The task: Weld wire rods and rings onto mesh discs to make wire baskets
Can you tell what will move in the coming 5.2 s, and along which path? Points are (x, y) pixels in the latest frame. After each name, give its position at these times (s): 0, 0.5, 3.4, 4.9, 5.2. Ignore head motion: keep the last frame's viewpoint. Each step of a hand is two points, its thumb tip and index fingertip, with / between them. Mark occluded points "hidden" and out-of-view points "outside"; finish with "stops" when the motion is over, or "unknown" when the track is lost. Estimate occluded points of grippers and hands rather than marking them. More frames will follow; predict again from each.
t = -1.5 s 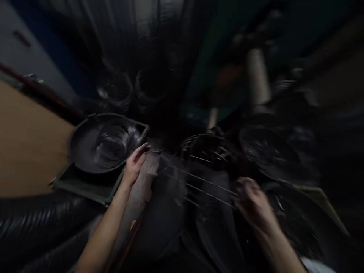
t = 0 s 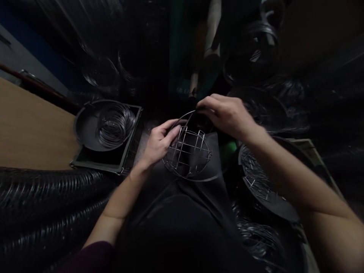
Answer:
thin steel wire ring: (192, 130) (188, 150) (191, 147) hidden hidden
thin steel wire ring: hidden hidden (106, 113) (188, 148) (189, 148)
left hand: (184, 127)/(186, 121) (168, 135)/(168, 130) (89, 123)/(92, 122) (171, 134)/(173, 128) (172, 135)/(174, 130)
right hand: (205, 109)/(199, 108) (202, 133)/(197, 126) (185, 168)/(177, 167) (208, 155)/(208, 148) (208, 160)/(208, 156)

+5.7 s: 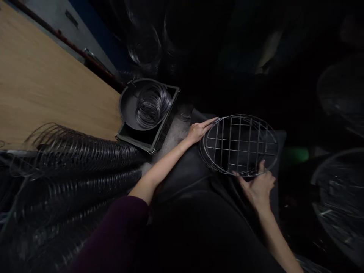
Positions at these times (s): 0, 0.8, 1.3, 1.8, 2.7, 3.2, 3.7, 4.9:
round wire mesh basket: (240, 145) (237, 143) (236, 144) (229, 136) (245, 120) (243, 133) (246, 130) (262, 96)
thin steel wire ring: (240, 144) (237, 142) (236, 143) (229, 136) hidden hidden hidden hidden
short wire rod: hidden hidden hidden hidden hidden (354, 191) (249, 144) (253, 103)
left hand: (211, 126)/(215, 119) (216, 124)/(221, 114) (217, 125)/(221, 118) (219, 121)/(217, 114) (219, 129)/(241, 68) (225, 142)/(242, 112) (226, 143)/(230, 107) (235, 110)/(254, 84)
right hand: (231, 171)/(259, 162) (272, 158)/(274, 148) (266, 164)/(266, 156) (228, 168)/(259, 153) (358, 195)/(356, 189) (341, 177)/(345, 183) (254, 144)/(245, 143) (259, 113)/(249, 106)

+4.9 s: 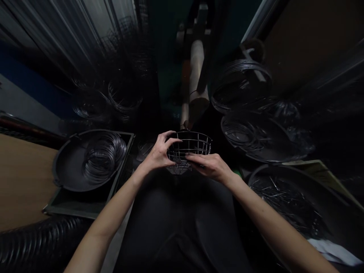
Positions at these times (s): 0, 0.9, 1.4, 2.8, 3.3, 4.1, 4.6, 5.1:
round wire mesh basket: (189, 149) (190, 142) (189, 142) (186, 133) (181, 130) (192, 149) (190, 145) (188, 146)
short wire rod: (185, 155) (187, 145) (187, 142) hidden hidden hidden hidden hidden
left hand: (177, 161)/(181, 142) (178, 153)/(182, 133) (180, 153)/(182, 132) (174, 140)/(163, 114) (166, 142)/(153, 120) (183, 159)/(182, 141) (184, 154)/(183, 134) (183, 149)/(181, 129)
right hand: (191, 163)/(183, 158) (193, 154)/(185, 148) (192, 150)/(185, 145) (231, 158)/(216, 167) (213, 193)/(209, 190) (191, 160)/(185, 153) (191, 152)/(185, 147) (195, 146)/(193, 144)

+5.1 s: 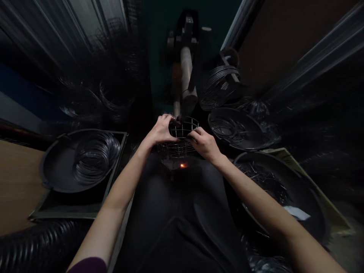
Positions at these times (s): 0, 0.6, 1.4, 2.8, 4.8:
round wire mesh basket: (182, 136) (176, 131) (180, 131) (178, 127) hidden
left hand: (178, 139)/(176, 122) (178, 128)/(175, 110) (176, 135)/(171, 119) (175, 128)/(172, 113) unknown
right hand: (188, 137)/(186, 135) (189, 125)/(188, 126) (192, 118)/(188, 108) (190, 113)/(187, 105) (244, 252)/(245, 245)

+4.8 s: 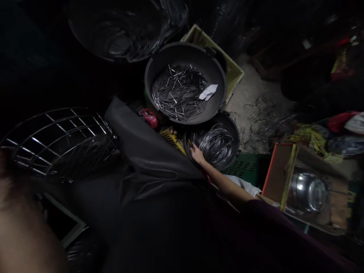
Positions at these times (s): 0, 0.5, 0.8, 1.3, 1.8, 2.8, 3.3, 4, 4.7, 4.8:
round wire mesh basket: hidden hidden (69, 151) (56, 162) (58, 160) (41, 164) (15, 132) outside outside outside
dark slim hand tool: hidden hidden hidden (175, 144) (84, 142) hidden hidden hidden hidden hidden
right hand: (191, 146)/(191, 140) (187, 144)/(187, 143) (179, 142)/(179, 144) (178, 153)/(176, 137) (90, 151)/(67, 142) (180, 144)/(181, 141) outside/(2, 92) outside unknown

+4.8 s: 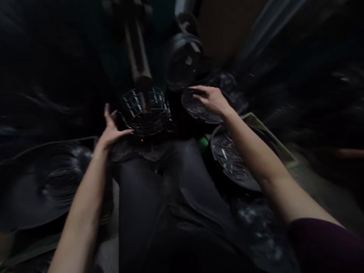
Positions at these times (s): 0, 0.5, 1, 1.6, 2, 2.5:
round wire mesh basket: (145, 112) (144, 107) (147, 118) (151, 136) (151, 133) (151, 132)
short wire rod: hidden (226, 151) (231, 146) (154, 141) (151, 134) (151, 131)
left hand: (136, 133)/(110, 101) (136, 137)/(114, 104) (135, 137)/(103, 116) (147, 151)/(144, 131) (146, 145)/(142, 125) (146, 144)/(143, 123)
right hand: (195, 95)/(191, 88) (227, 154)/(230, 150) (217, 140)/(217, 140) (160, 147)/(152, 141) (159, 140)/(150, 137) (159, 137)/(152, 134)

